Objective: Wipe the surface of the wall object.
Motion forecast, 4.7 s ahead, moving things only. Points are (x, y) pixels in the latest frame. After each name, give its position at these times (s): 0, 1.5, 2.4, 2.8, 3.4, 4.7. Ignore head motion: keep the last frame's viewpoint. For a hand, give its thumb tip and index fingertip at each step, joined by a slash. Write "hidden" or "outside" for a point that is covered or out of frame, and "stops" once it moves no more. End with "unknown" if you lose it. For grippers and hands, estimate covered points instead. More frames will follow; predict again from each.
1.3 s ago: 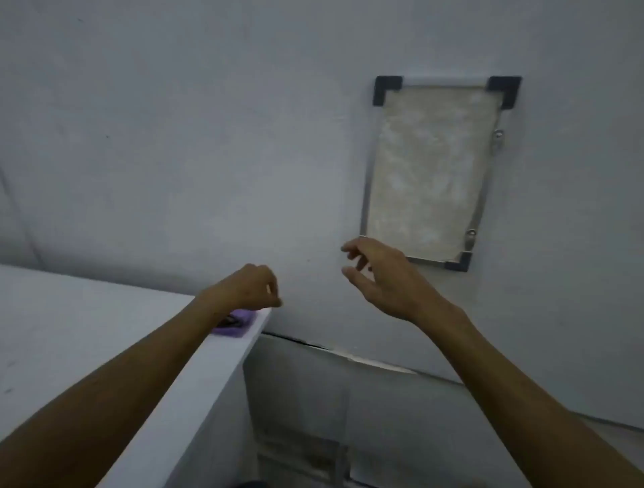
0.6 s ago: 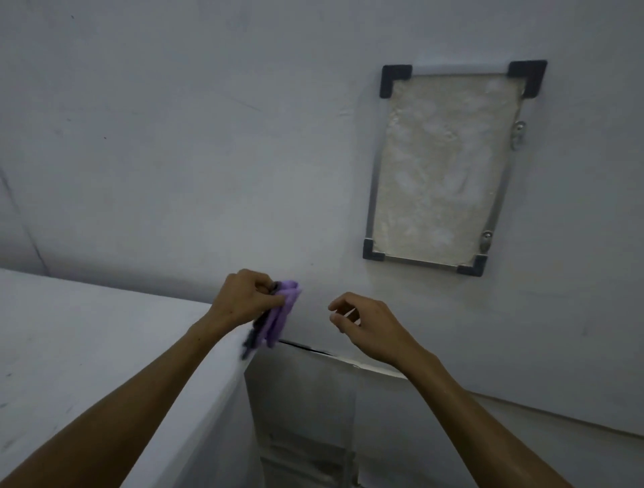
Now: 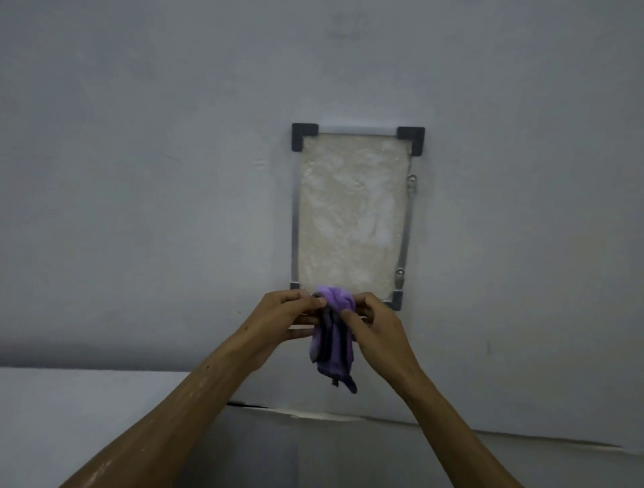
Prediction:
purple towel with dark trim: (333, 334) (401, 269) (427, 177) (415, 180) (411, 187) (410, 215)
left hand: (323, 299)/(324, 308) (390, 253)/(399, 245) (303, 148)/(309, 119) stops
right hand: (342, 305)/(341, 304) (404, 222)/(392, 236) (404, 147)/(411, 138) (394, 150)/(399, 139) (399, 153)/(406, 146) (395, 185)/(402, 179)

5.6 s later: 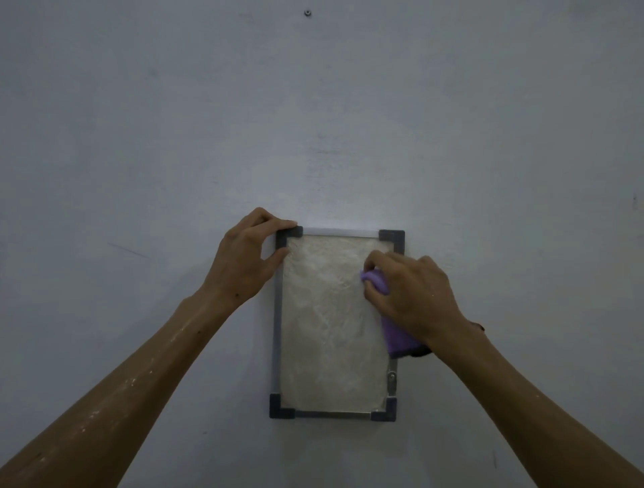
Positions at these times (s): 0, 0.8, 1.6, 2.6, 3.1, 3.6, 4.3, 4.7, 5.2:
purple towel with dark trim: (391, 318) (388, 312) (380, 301) (356, 290) (365, 291) (360, 302) (368, 310) (386, 300) (403, 320)
right hand: (363, 281)/(370, 273) (376, 271)/(385, 267) (379, 255)/(390, 256) (365, 243)/(376, 250) (372, 245)/(385, 252) (353, 260)/(366, 264) (352, 270)/(365, 273) (372, 261)/(383, 263) (369, 282)/(380, 279)

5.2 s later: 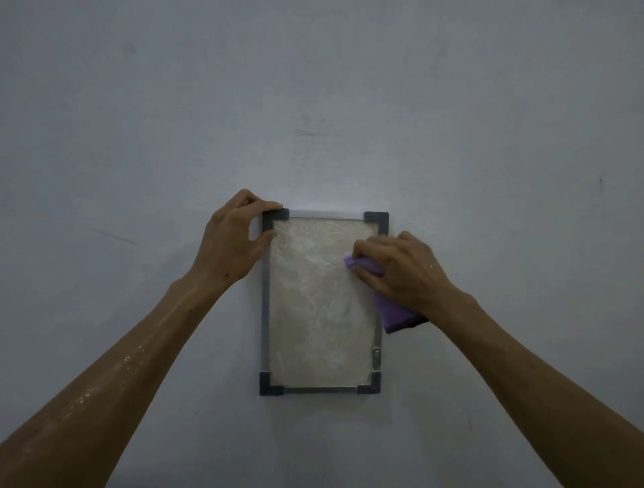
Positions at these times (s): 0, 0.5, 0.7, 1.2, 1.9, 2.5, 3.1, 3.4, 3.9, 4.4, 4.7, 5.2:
purple towel with dark trim: (387, 298) (398, 305) (400, 302) (396, 271) (367, 291) (346, 289) (334, 292) (326, 286) (320, 275) (301, 267) (300, 259) (303, 292)
right hand: (355, 263)/(365, 260) (364, 272)/(372, 266) (368, 271)/(377, 267) (375, 239)/(385, 233) (339, 255)/(350, 251) (317, 259)/(326, 252) (298, 262)/(307, 254) (294, 256)/(306, 249) (289, 240)/(301, 235) (280, 232)/(291, 229) (281, 223)/(292, 219) (278, 266)/(280, 255)

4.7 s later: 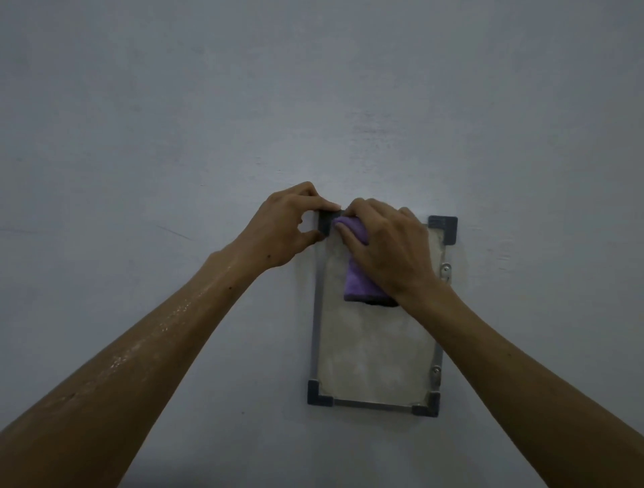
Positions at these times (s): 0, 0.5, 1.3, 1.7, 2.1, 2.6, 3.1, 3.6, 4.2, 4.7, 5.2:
purple towel with dark trim: (357, 265) (360, 300) (362, 264) (361, 288) (363, 300) (364, 263) (376, 301) (378, 279) (364, 282) (362, 278) (376, 278)
right hand: (340, 225)/(351, 221) (333, 270)/(336, 259) (340, 226)/(347, 220) (337, 252)/(341, 243) (333, 262)/(336, 254) (343, 224)/(351, 219) (342, 263)/(347, 256) (357, 243)/(367, 240) (358, 237)/(371, 247) (372, 223)/(384, 236) (385, 225)/(400, 235)

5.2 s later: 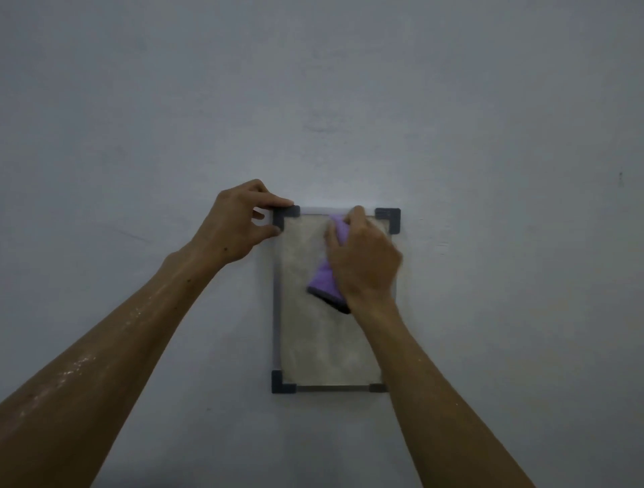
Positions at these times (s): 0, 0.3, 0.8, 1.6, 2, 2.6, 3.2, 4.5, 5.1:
purple towel with dark trim: (329, 268) (332, 266) (344, 267) (307, 273) (311, 281) (300, 289) (292, 297) (331, 285) (310, 278)
right hand: (335, 218)/(349, 227) (342, 215)/(352, 225) (359, 217)/(370, 226) (302, 225)/(313, 231) (322, 232)/(329, 243) (310, 240)/(318, 248) (301, 249)/(311, 257) (340, 235)/(350, 243) (304, 226)/(317, 233)

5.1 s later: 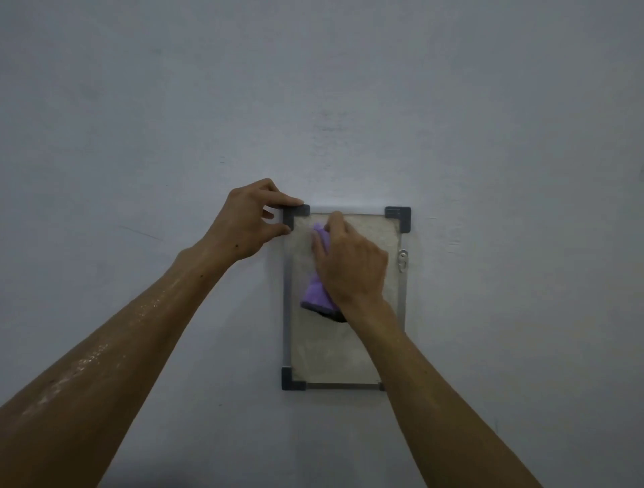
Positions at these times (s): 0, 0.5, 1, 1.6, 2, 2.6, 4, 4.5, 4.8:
purple towel with dark trim: (320, 277) (417, 290) (420, 283) (421, 294) (423, 316) (411, 313) (393, 290) (389, 305) (385, 295)
left hand: (290, 227)/(299, 197) (295, 225)/(298, 197) (300, 252)/(298, 202) stops
right hand: (314, 225)/(327, 232) (391, 247)/(403, 247) (393, 246)/(401, 244) (391, 260)/(402, 258) (382, 281)/(396, 282) (369, 281)/(383, 279) (364, 261)/(376, 255) (361, 277)/(359, 266) (364, 263)/(363, 252)

